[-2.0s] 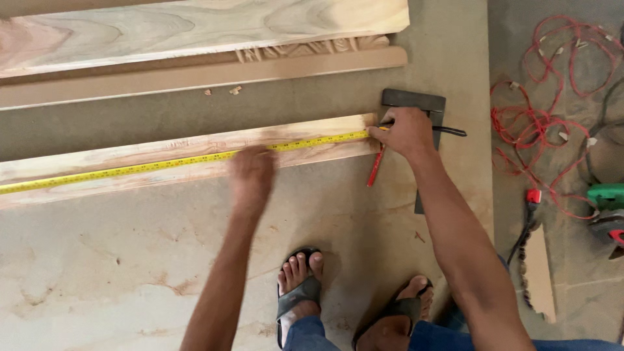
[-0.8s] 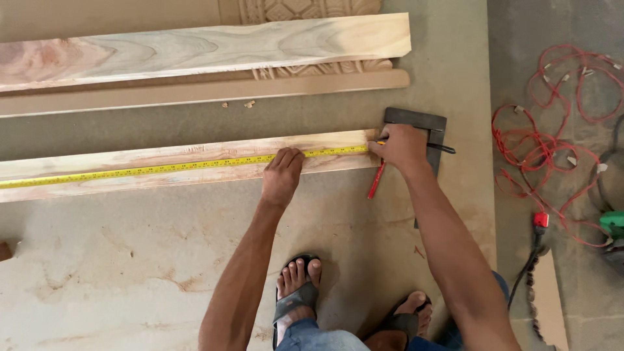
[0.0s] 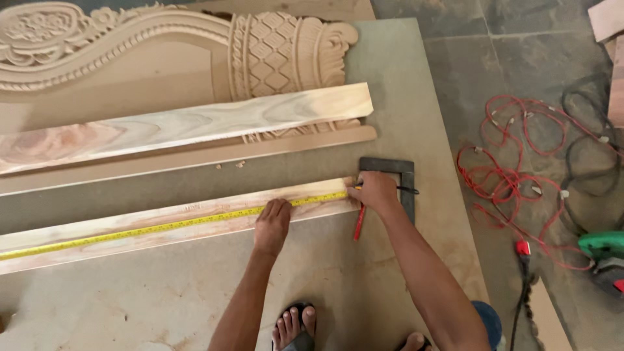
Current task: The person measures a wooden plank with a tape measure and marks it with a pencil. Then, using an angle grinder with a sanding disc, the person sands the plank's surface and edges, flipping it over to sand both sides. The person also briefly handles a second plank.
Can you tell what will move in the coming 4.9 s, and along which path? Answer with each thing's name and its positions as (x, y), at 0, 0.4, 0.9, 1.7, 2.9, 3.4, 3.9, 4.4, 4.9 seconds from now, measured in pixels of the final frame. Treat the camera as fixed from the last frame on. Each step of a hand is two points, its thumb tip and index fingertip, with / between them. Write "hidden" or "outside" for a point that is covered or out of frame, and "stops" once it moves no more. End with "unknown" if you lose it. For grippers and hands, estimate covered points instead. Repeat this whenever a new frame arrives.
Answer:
pale wooden plank with dark knot hole: (180, 222) (168, 218) (161, 219) (156, 218) (147, 221) (147, 219) (150, 225) (178, 229) (176, 229)
left hand: (288, 211)/(288, 207) (292, 210)/(288, 196) (290, 211)/(287, 197) (287, 211)/(285, 196) (287, 214)/(285, 197) (288, 213)/(286, 194) (291, 215)/(286, 197) (293, 219)/(289, 202) (292, 221)/(289, 204)

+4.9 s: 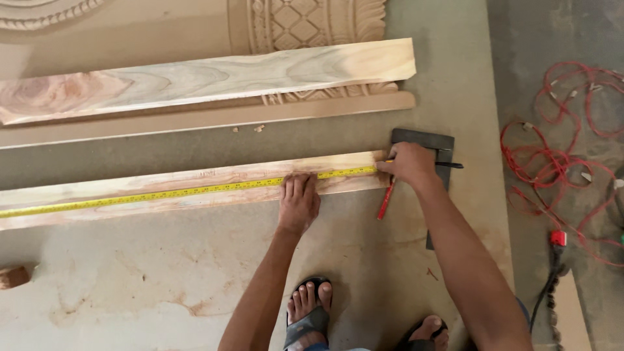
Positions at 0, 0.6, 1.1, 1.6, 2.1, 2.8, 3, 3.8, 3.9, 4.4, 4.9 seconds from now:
pale wooden plank with dark knot hole: (195, 189) (177, 189) (170, 192) (183, 193) (218, 197) (173, 194) (183, 190) (177, 199) (178, 197) (143, 192) (156, 195)
yellow and black tape measure: (392, 162) (391, 158) (360, 157) (288, 177) (311, 176) (361, 118) (366, 139) stops
left hand: (315, 191)/(313, 173) (301, 205)/(298, 180) (267, 212)/(253, 191) (276, 216)/(265, 190) (285, 218)/(274, 196) (270, 216)/(258, 191) (269, 211)/(252, 186) (245, 203)/(232, 172) (236, 193)/(224, 168) (237, 209)/(208, 183) (264, 210)/(243, 187)
right hand: (377, 169)/(392, 162) (376, 163)/(391, 155) (360, 145)/(365, 147) (294, 178)/(303, 161) (308, 186)/(316, 164) (361, 131)/(375, 104) (323, 186)/(323, 139) (324, 188)/(328, 159) (329, 181)/(328, 157) (293, 195)/(294, 162) (304, 205)/(320, 174)

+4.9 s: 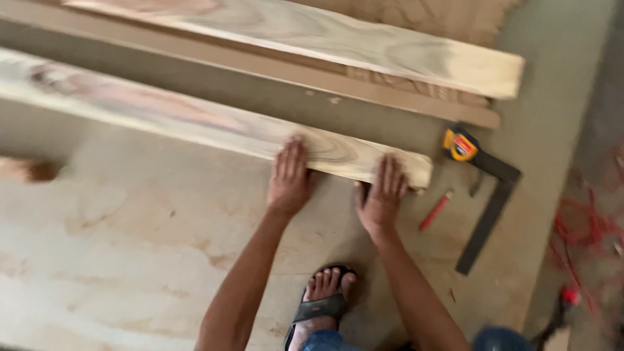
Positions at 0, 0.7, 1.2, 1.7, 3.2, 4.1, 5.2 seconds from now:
pale wooden plank with dark knot hole: (219, 125) (247, 133) (250, 133) (249, 138) (202, 137) (233, 147) (209, 140)
wooden plank with grey grain and pink end: (312, 34) (312, 34) (312, 34) (312, 34) outside outside (299, 45)
left hand: (316, 174)/(303, 145) (313, 171)/(304, 144) (312, 174)/(307, 145) (319, 169)/(320, 155) (345, 144)/(335, 130) (341, 142)/(333, 125) (337, 137)/(328, 123)
right hand: (357, 183)/(387, 159) (379, 185)/(431, 183) (404, 190)/(436, 179) (411, 196)/(440, 178) (374, 26)/(405, 13) (357, 33)/(387, 14) (357, 86)/(382, 38)

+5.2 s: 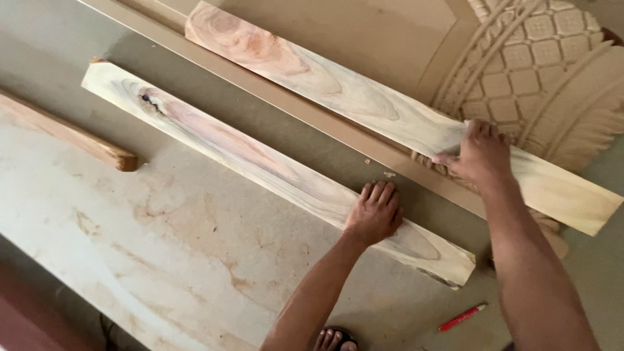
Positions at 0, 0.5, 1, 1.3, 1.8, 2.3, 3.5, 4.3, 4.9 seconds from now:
pale wooden plank with dark knot hole: (278, 175) (267, 164) (257, 155) (267, 162) (263, 163) (267, 165) (266, 156) (313, 191) (290, 177)
wooden plank with grey grain and pink end: (390, 113) (381, 121) (361, 132) (356, 137) (381, 120) (384, 99) (414, 62) (503, 122) (503, 122)
yellow and black tape measure: (520, 258) (520, 258) (520, 258) (520, 258) (520, 258) (520, 258) (520, 258) (520, 258) (514, 282)
red pencil: (461, 317) (461, 317) (461, 317) (461, 317) (461, 317) (461, 317) (461, 317) (487, 332) (546, 292)
left hand: (401, 209)/(395, 192) (400, 202)/(400, 181) (400, 212)/(395, 200) (401, 208)/(393, 203) (401, 208)/(393, 203) (399, 206)/(391, 203) (397, 203)/(390, 194) (404, 210)/(395, 208) (405, 219)/(398, 214)
right hand: (434, 161)/(474, 122) (430, 161)/(459, 141) (430, 193)/(441, 170) (425, 201)/(436, 171) (437, 162)/(465, 137) (424, 163)/(460, 121) (465, 129)/(495, 105) (469, 325)/(488, 327) (494, 284)/(535, 282)

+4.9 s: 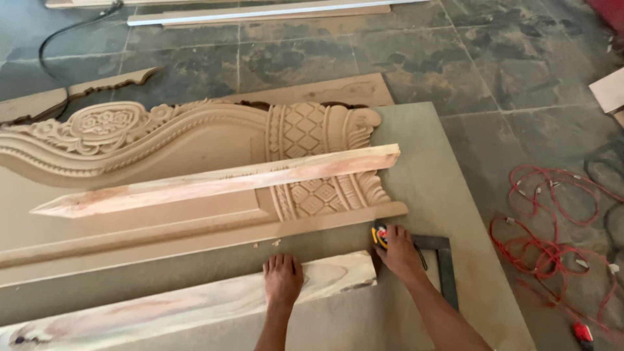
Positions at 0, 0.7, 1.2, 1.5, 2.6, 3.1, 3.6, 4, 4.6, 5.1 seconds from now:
pale wooden plank with dark knot hole: (195, 306) (310, 260) (280, 235) (272, 242) (278, 269) (272, 257) (312, 272) (279, 303) (281, 313) (379, 290)
yellow and black tape measure: (380, 235) (399, 170) stops
red pencil: (397, 228) (395, 180) (394, 166) (410, 160) stops
black metal try square: (445, 261) (445, 261) (445, 261) (445, 261) (459, 184) (427, 158) (432, 165) (437, 172) (446, 187) (446, 187)
angle grinder with sanding disc: outside outside outside outside outside outside outside outside outside (527, 317)
left hand: (296, 259)/(291, 261) (367, 246)/(356, 227) (371, 238)/(363, 222) (371, 232)/(362, 215) (379, 246)/(370, 229) (371, 245)/(364, 232) (335, 247)/(340, 236) (289, 330)/(270, 275) (360, 306)/(343, 265) (393, 344)/(376, 304)
right hand: (376, 246)/(387, 224) (396, 176)/(398, 179) (403, 173)/(401, 167) (407, 164)/(405, 157) (452, 214)/(456, 225) (435, 176)/(445, 169) outside outside outside (516, 332)/(504, 301)

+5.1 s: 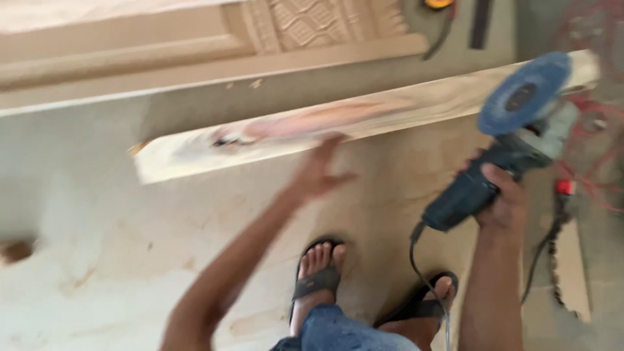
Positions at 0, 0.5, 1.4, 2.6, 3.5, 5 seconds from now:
pale wooden plank with dark knot hole: (366, 115) (330, 136) (330, 136) (256, 169) (251, 172) (338, 136)
angle grinder with sanding disc: (507, 156) (397, 134) (340, 135) (229, 173) (244, 179) (339, 150)
left hand: (361, 178)/(353, 143) (392, 190)/(368, 176) (321, 194)/(323, 180) (164, 230)/(148, 201) (161, 234)/(144, 205) (248, 196)/(217, 160)
right hand: (487, 171)/(485, 147) (423, 135)/(388, 128) (326, 155)/(331, 139) (221, 197)/(228, 169) (240, 204)/(248, 176) (331, 174)/(344, 150)

